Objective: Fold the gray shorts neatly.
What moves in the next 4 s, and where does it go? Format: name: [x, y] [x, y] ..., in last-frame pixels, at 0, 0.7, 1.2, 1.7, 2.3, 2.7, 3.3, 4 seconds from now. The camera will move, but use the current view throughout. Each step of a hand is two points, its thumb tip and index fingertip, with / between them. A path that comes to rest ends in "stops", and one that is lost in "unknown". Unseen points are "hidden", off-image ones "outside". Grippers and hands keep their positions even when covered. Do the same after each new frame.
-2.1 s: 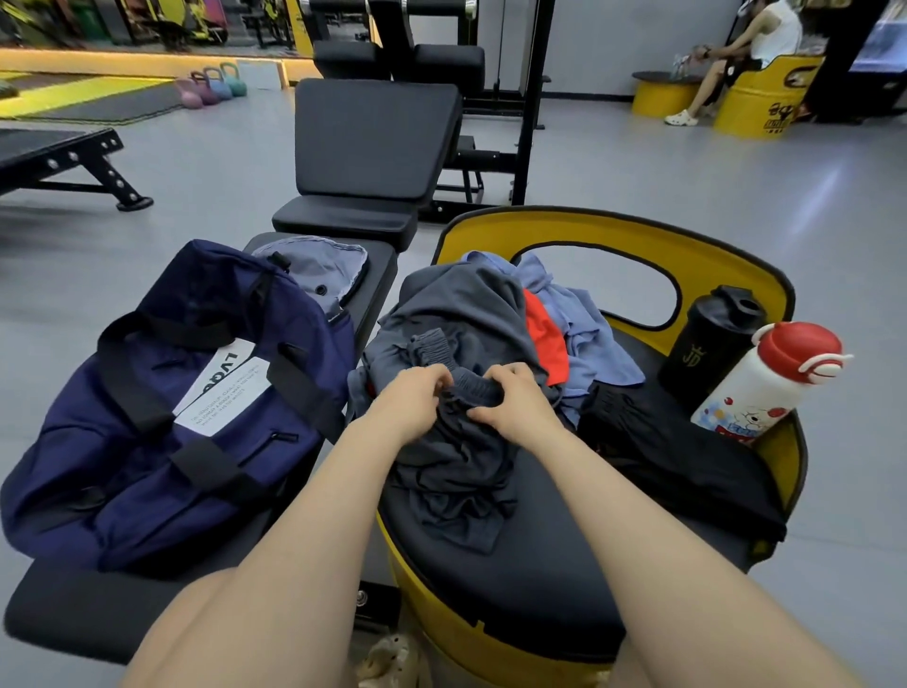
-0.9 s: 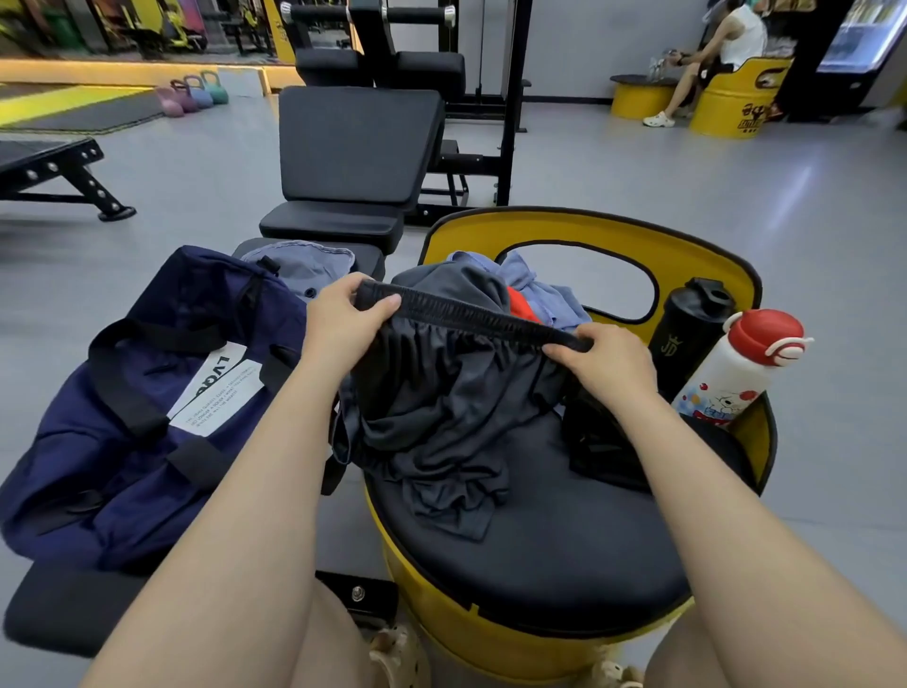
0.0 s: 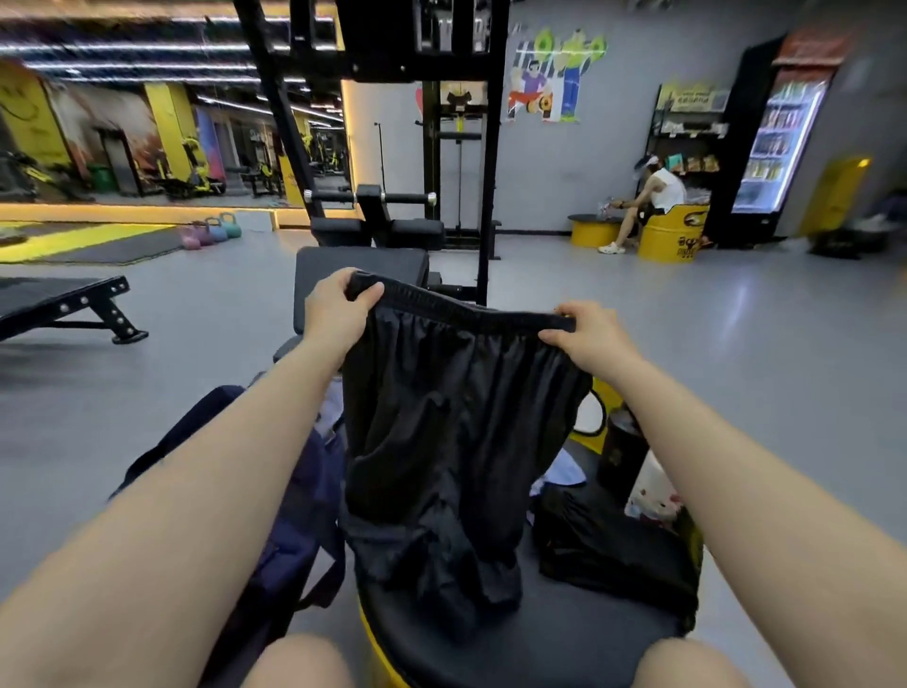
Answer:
gray shorts with white stripes: [453, 440] [487, 305] [483, 249] [512, 162] [514, 99] [570, 113] [533, 181] [555, 373]
left hand: [377, 280]/[375, 279] [348, 23]/[345, 21] outside outside outside outside outside [498, 45]/[475, 40]
right hand: [537, 328]/[545, 328] [655, 68]/[646, 58] outside outside outside outside outside [655, 38]/[645, 33]

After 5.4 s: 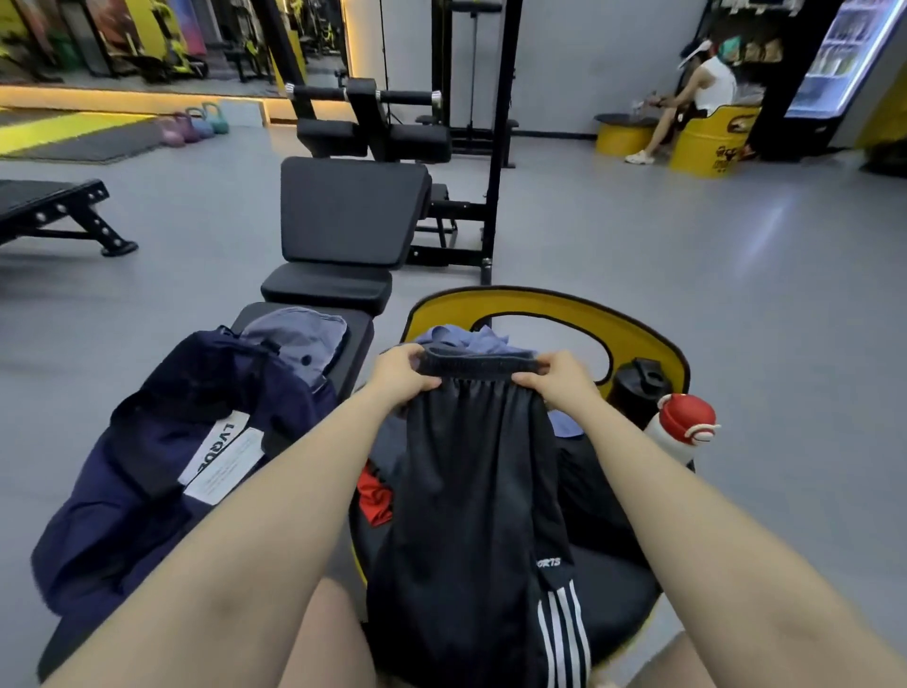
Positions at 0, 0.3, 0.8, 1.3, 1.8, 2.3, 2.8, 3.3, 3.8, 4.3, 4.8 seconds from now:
gray shorts with white stripes: [479, 525] [470, 490] [463, 516] [462, 557] [457, 548] [456, 559] [460, 555] [447, 550] [446, 554] [448, 563] [440, 567]
left hand: [439, 379]/[428, 356] [440, 353]/[432, 338] [437, 396]/[432, 378] [419, 532]/[422, 509] [398, 600]/[419, 579] [407, 575]/[416, 562] [410, 488]/[398, 480] [400, 489]/[407, 469] [433, 569]/[418, 513] [445, 597]/[428, 530] [360, 542]/[348, 528]
right hand: [513, 375]/[521, 378] [511, 347]/[514, 343] [513, 396]/[520, 386] [515, 526]/[516, 510] [519, 602]/[515, 578] [491, 588]/[511, 592] [510, 489]/[521, 471] [497, 498]/[502, 483] [471, 553]/[480, 513] [467, 584]/[474, 534] [473, 569]/[482, 531]

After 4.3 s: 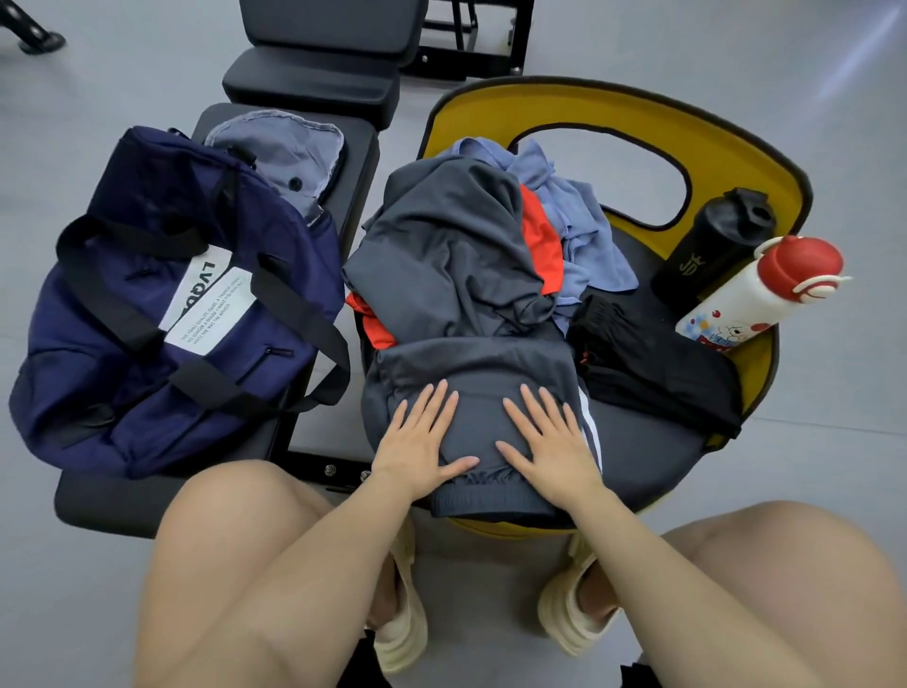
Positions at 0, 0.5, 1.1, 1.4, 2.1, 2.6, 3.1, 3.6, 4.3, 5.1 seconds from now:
gray shorts with white stripes: [479, 423] [470, 427] [464, 424] [469, 422] [521, 429] [535, 417] [537, 424] [536, 432] [539, 441] [530, 443]
left hand: [478, 458]/[455, 388] [378, 398]/[365, 383] [404, 410]/[392, 428] [406, 415]/[396, 415] [454, 408]/[476, 380] [531, 403]/[531, 357] [538, 428]/[542, 385] [529, 416]/[532, 379] [553, 469]/[547, 418] [507, 431]/[501, 392]
right hand: [502, 445]/[507, 394] [511, 432]/[518, 391] [478, 427]/[490, 385] [478, 428]/[489, 386] [455, 394]/[458, 404] [551, 401]/[543, 387] [544, 403]/[537, 383] [536, 477]/[549, 420] [537, 399]/[530, 363] [536, 443]/[543, 389]

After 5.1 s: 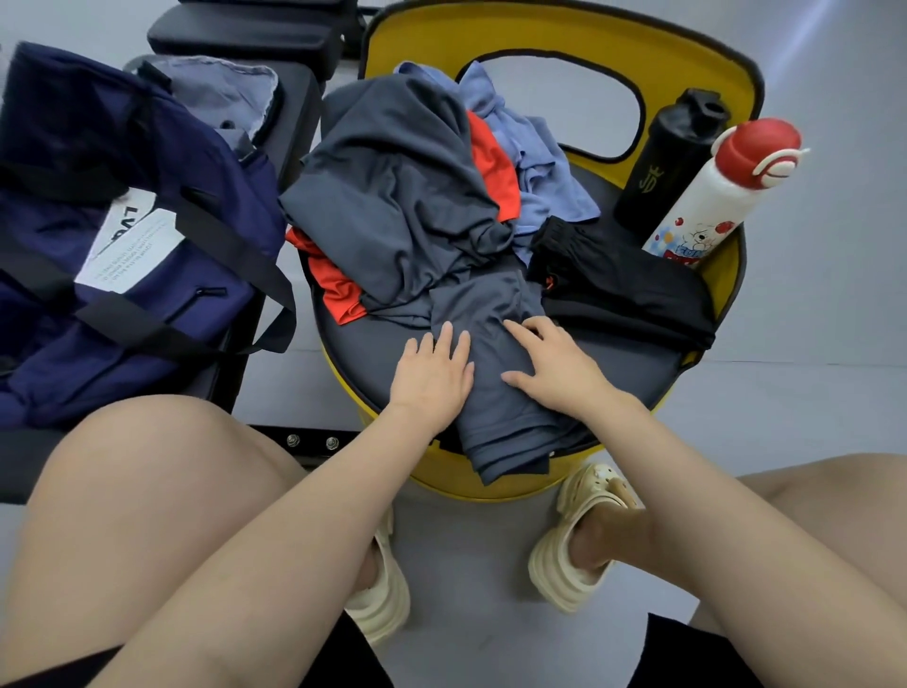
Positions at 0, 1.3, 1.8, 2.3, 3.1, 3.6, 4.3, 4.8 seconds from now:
gray shorts with white stripes: [496, 372] [507, 382] [503, 382] [506, 382] [506, 373] [568, 314] [636, 251] [632, 257]
left hand: [469, 360]/[461, 323] [461, 335]/[442, 349] [482, 379]/[479, 355] [461, 348]/[460, 317] [450, 331]/[426, 326] [505, 247]/[487, 250] [570, 191]/[555, 198] [569, 189]/[557, 192]
right hand: [501, 369]/[505, 313] [557, 343]/[545, 344] [505, 385]/[506, 366] [553, 362]/[554, 340] [561, 370]/[597, 351] [633, 318]/[656, 317] [711, 233]/[736, 244] [709, 237]/[727, 247]

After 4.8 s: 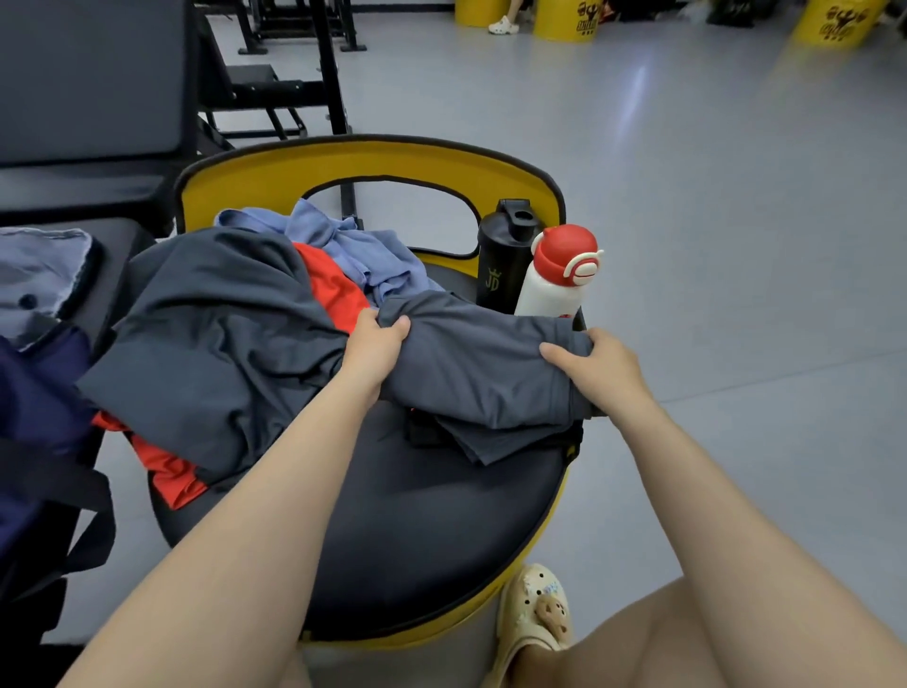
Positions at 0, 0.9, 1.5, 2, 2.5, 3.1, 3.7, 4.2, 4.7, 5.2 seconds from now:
gray shorts with white stripes: [482, 369] [285, 456] [298, 423] [432, 430] [483, 388] [484, 374] [481, 375] [487, 381] [459, 382] [455, 384]
left hand: [405, 315]/[396, 317] [254, 348]/[257, 354] [256, 343]/[234, 325] [372, 418]/[393, 368] [413, 334]/[401, 364] [416, 308]/[415, 346] [417, 339]/[393, 325] [469, 371]/[461, 333] [442, 374]/[442, 334] [311, 367]/[305, 326]
right hand: [544, 341]/[567, 342] [401, 387]/[432, 371] [408, 417]/[414, 388] [509, 394]/[523, 373] [554, 353]/[572, 332] [547, 340]/[571, 321] [558, 359]/[569, 334] [487, 389]/[501, 344] [476, 376]/[493, 338] [390, 362]/[409, 322]

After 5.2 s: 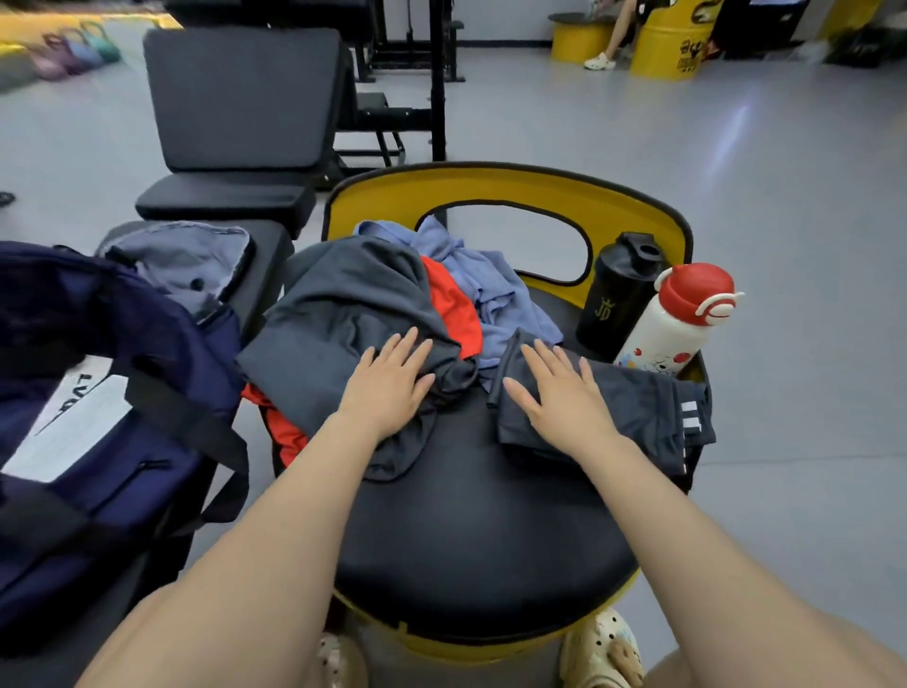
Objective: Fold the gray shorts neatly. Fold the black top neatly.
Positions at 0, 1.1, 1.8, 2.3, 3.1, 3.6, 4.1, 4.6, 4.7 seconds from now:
gray shorts with white stripes: [602, 407] [562, 423] [562, 423] hidden hidden hidden hidden hidden hidden
dark charcoal sports top: [347, 326] [335, 343] [317, 266] outside hidden hidden hidden hidden hidden
left hand: [431, 372]/[427, 333] [346, 326]/[334, 353] [227, 74]/[239, 65] unknown
right hand: [508, 377]/[526, 341] [379, 347]/[367, 337] [383, 66]/[374, 69] unknown

